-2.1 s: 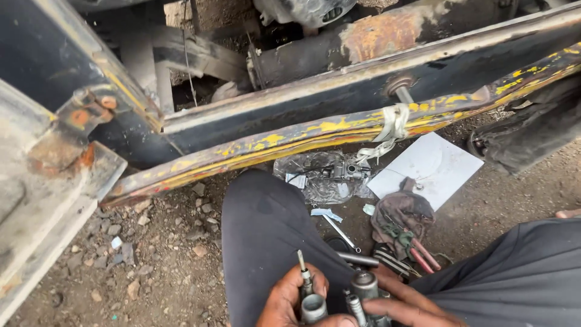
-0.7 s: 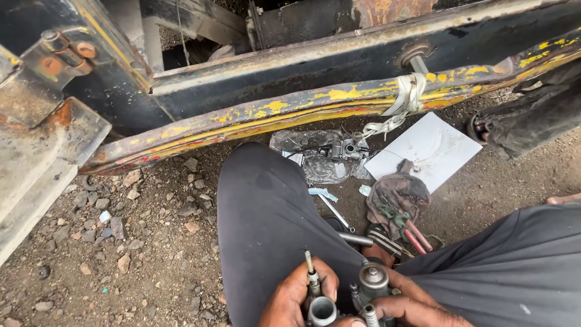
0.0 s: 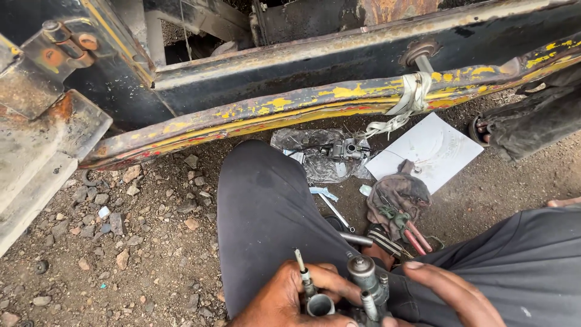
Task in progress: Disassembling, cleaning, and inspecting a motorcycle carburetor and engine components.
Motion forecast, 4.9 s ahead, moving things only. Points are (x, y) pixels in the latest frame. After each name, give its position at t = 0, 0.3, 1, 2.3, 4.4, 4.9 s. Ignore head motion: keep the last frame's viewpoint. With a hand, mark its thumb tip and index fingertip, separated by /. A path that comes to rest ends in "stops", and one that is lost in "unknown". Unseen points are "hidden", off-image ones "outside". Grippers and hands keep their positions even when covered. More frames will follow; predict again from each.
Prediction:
grey metal carburetor: (356, 302) (359, 303) (352, 301) (350, 301) (414, 292) (362, 299)
left hand: outside/(357, 306) outside/(363, 309) (346, 317)/(361, 302) (341, 317)/(359, 304) unknown
right hand: (402, 315)/(413, 271) (432, 299)/(413, 268) (389, 313)/(376, 288) (386, 314)/(402, 279) (435, 271)/(436, 246) (446, 291)/(451, 271)

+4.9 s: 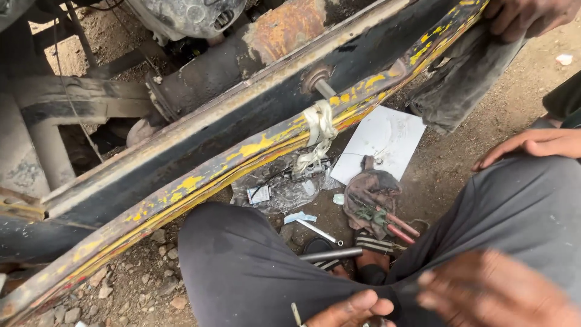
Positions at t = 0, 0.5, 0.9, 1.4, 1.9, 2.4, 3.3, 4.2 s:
grey metal carburetor: (368, 322) (384, 321) (325, 324) (377, 325) outside outside outside outside
small black rubber cap: (410, 293) (403, 296) (397, 298) (419, 315) (416, 312) (423, 322) (394, 325) (397, 320)
left hand: (362, 302)/(381, 303) (347, 300)/(380, 286) (368, 321)/(396, 300) (319, 324)/(387, 295) (367, 295)/(404, 295) outside/(389, 303) (308, 316)/(374, 305) outside/(395, 306)
right hand: (434, 306)/(432, 284) (420, 326)/(405, 302) (403, 296)/(384, 292) (440, 310)/(419, 293) (431, 317)/(422, 296) (431, 322)/(428, 301) outside/(398, 316) outside/(412, 324)

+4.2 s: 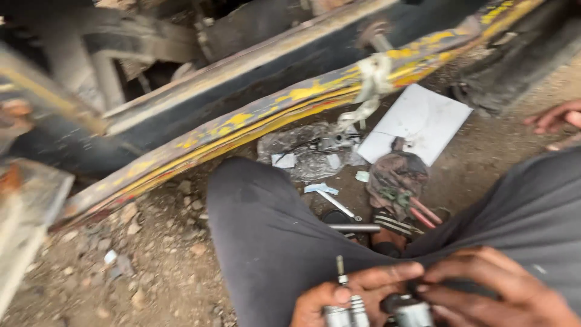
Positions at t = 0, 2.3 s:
grey metal carburetor: (386, 313) (371, 322)
left hand: (341, 294)/(417, 273) outside/(403, 302)
right hand: (439, 308)/(431, 291) (493, 313)/(477, 296)

